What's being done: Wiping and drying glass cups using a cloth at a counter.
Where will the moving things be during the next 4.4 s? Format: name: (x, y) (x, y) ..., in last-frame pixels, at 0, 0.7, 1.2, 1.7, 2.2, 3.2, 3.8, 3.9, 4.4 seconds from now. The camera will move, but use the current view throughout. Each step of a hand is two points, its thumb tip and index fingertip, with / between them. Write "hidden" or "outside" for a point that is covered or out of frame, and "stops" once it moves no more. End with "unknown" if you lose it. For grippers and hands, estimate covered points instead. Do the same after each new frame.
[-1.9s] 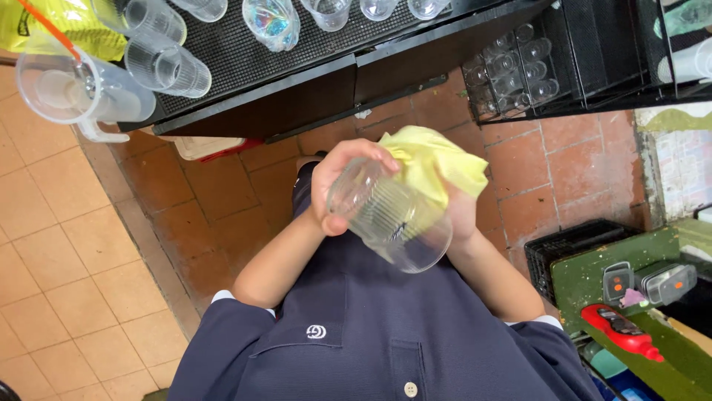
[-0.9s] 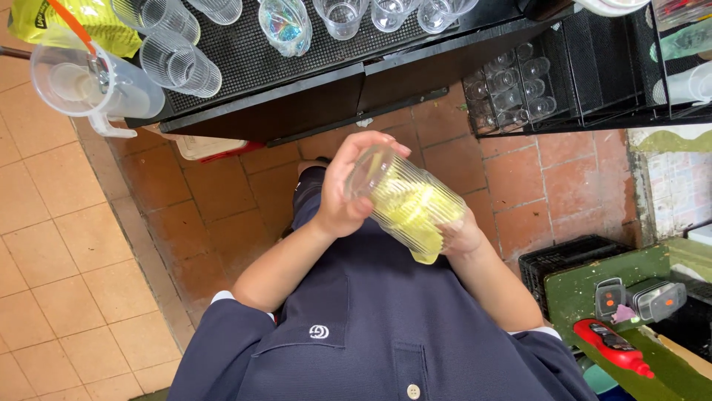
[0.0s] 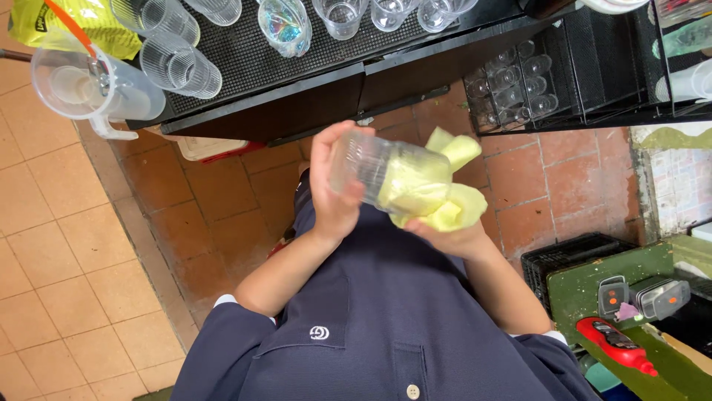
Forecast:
clear ribbed glass: (392, 175) (387, 187) (396, 196) (405, 205) (389, 200) (379, 193) (385, 228) (393, 213) (399, 229)
yellow cloth: (434, 187) (431, 195) (435, 167) (430, 180) (415, 193) (424, 184) (434, 218) (434, 216) (446, 212)
left hand: (360, 186)/(347, 126) (407, 231)/(377, 146) (418, 199)/(410, 145) (401, 247)/(397, 167) (387, 237)/(385, 162) (382, 221)/(344, 127) (389, 268)/(408, 185) (409, 261)/(407, 171) (422, 289)/(398, 183)
right hand: (403, 224)/(411, 183) (443, 176)/(415, 170) (403, 214)/(400, 179) (429, 175)/(409, 163) (426, 164)/(401, 166) (428, 208)/(408, 168) (415, 256)/(416, 216) (403, 250)/(413, 211) (434, 231)/(431, 217)

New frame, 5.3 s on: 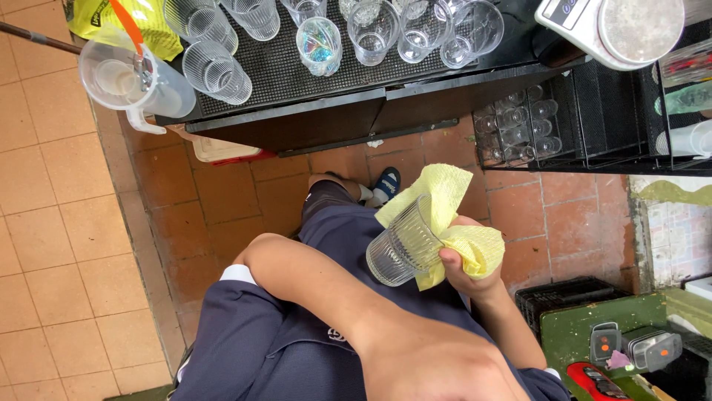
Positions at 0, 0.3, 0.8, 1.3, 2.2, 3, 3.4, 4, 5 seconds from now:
clear ribbed glass: (407, 242) (417, 247) (424, 214) (409, 239) (310, 96) (280, 37) (279, 37) (276, 31) (276, 31)
yellow cloth: (456, 223) (461, 222) (466, 214) (427, 233) (494, 205) (488, 202) (482, 204) (478, 204) (421, 133)
iridescent glass: (319, 46) (319, 46) (319, 46) (319, 46) (319, 46) (319, 46) (319, 46) (331, 33) (375, 111)
left hand: outside (441, 285)/(443, 245) (423, 257)/(434, 185) (394, 278)/(422, 209) (331, 130)/(293, 79) (296, 66)/(257, 10) (293, 62)/(250, 6) (345, 69)/(336, 47) (381, 158)/(378, 147)
right hand: (438, 251)/(434, 228) (454, 235)/(447, 228) (448, 231)/(444, 230) (425, 264)/(398, 252) (510, 196)/(493, 179) (509, 194)/(497, 174) (507, 194)/(497, 175) (502, 194)/(490, 174) (414, 190)/(394, 176)

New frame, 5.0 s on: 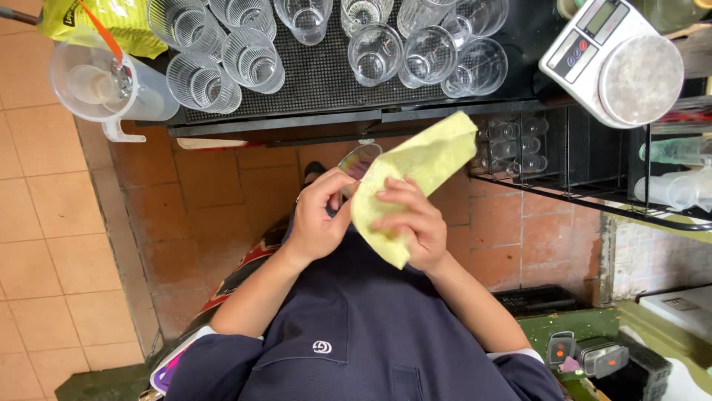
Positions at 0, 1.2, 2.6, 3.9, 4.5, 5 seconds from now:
yellow cloth: (406, 178) (334, 172) (387, 191) (337, 187) (278, 203) (305, 197)
iridescent glass: (358, 176) (297, 138) (300, 187) (204, 212) (246, 212) (261, 206)
left hand: (361, 206)/(360, 194) (310, 171)/(305, 149) (294, 227)/(289, 149) (219, 237)/(253, 173) (286, 244)/(269, 176) (276, 238)/(246, 179)
right hand: (393, 236)/(374, 222) (325, 194)/(323, 132) (360, 170)/(345, 156) (328, 212)/(308, 183) (296, 206)/(272, 203) (325, 200)/(305, 199)

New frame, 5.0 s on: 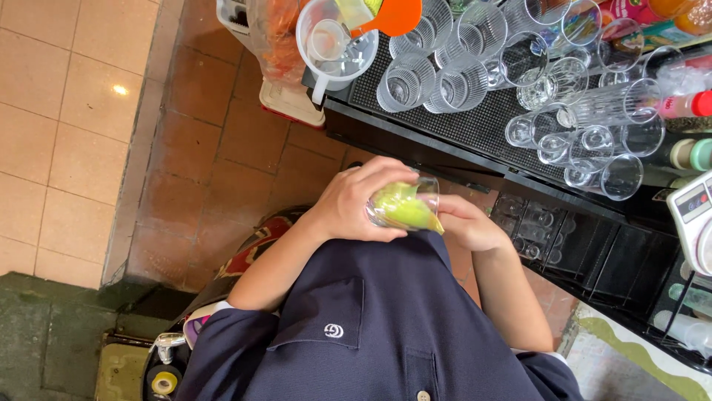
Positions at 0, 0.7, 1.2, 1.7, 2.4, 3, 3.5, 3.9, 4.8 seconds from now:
yellow cloth: (407, 208) (429, 192) (419, 232) (433, 236) (423, 235) (423, 241) (415, 240) (421, 237) (430, 237)
iridescent glass: (403, 205) (386, 194) (408, 216) (427, 214) (422, 213) (421, 214) (413, 214) (416, 216) (422, 213)
left hand: (400, 238)/(414, 179) (399, 227)/(392, 164) (413, 246)/(413, 188) (416, 263)/(417, 176) (412, 251)/(411, 174) (402, 242)/(409, 191) (407, 237)/(403, 181) (409, 251)/(410, 176) (413, 247)/(417, 187)
right hand: (427, 221)/(405, 211) (465, 215)/(461, 210) (420, 242)/(420, 205) (440, 255)/(435, 220) (418, 262)/(426, 235) (424, 255)/(428, 229) (408, 260)/(416, 229) (415, 260)/(421, 234) (429, 244)/(433, 220)

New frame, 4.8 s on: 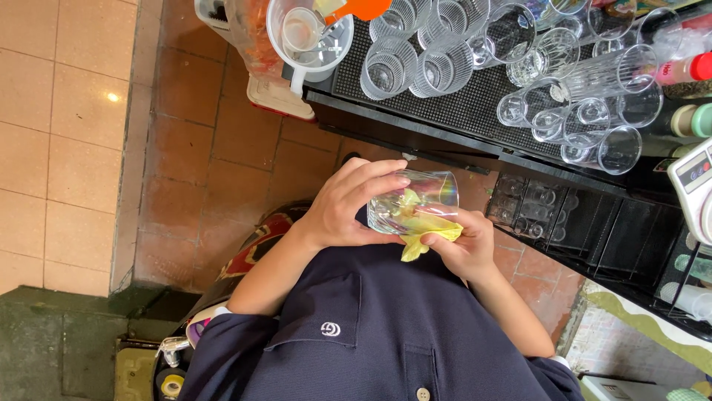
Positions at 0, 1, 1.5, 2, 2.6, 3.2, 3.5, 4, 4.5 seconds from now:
yellow cloth: (423, 227) (434, 217) (437, 209) (430, 213) (416, 246) (438, 227) (407, 240) (412, 228) (435, 232)
iridescent glass: (413, 204) (414, 193) (411, 193) (411, 208) (411, 215) (415, 211) (408, 223) (415, 216) (423, 210)
left hand: (404, 239)/(403, 178) (392, 211)/(421, 209) (399, 223)/(424, 222) (393, 227)/(411, 192) (390, 243)/(401, 178) (399, 239)/(410, 174) (394, 232)/(411, 182) (407, 214)/(414, 175) (416, 210)/(421, 171)
right hand: (423, 235)/(425, 209) (443, 211)/(427, 184) (465, 183)/(424, 183) (439, 205)/(421, 190) (438, 272)/(415, 242) (452, 231)/(465, 213) (426, 269)/(408, 250) (429, 251)/(414, 223) (447, 254)/(439, 227)

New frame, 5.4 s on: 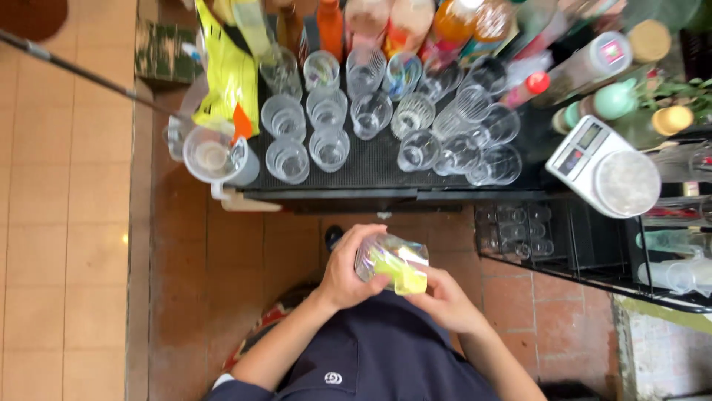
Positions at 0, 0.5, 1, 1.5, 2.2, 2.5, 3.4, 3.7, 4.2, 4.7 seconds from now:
yellow cloth: (400, 274) (397, 278) (405, 277) (429, 287) (434, 298) (429, 291) (496, 301) (487, 289) (444, 295) (462, 287)
iridescent glass: (392, 262) (389, 263) (402, 266) (420, 287) (417, 294) (427, 295) (420, 282) (391, 279) (399, 289) (399, 283)
left hand: (391, 277)/(379, 228) (386, 265)/(384, 233) (399, 273)/(394, 238) (419, 330)/(423, 259) (405, 328)/(416, 261) (426, 317)/(426, 272) (397, 286)/(414, 244) (364, 262)/(419, 244) (363, 272)/(429, 262) (366, 259)/(434, 266)
right hand: (407, 298)/(396, 270) (401, 317)/(393, 264) (401, 298)/(398, 268) (445, 292)/(422, 274) (452, 318)/(442, 293) (430, 312)/(416, 294) (516, 311)/(517, 287) (498, 305)/(506, 288) (445, 313)/(456, 288) (457, 308)/(490, 292)

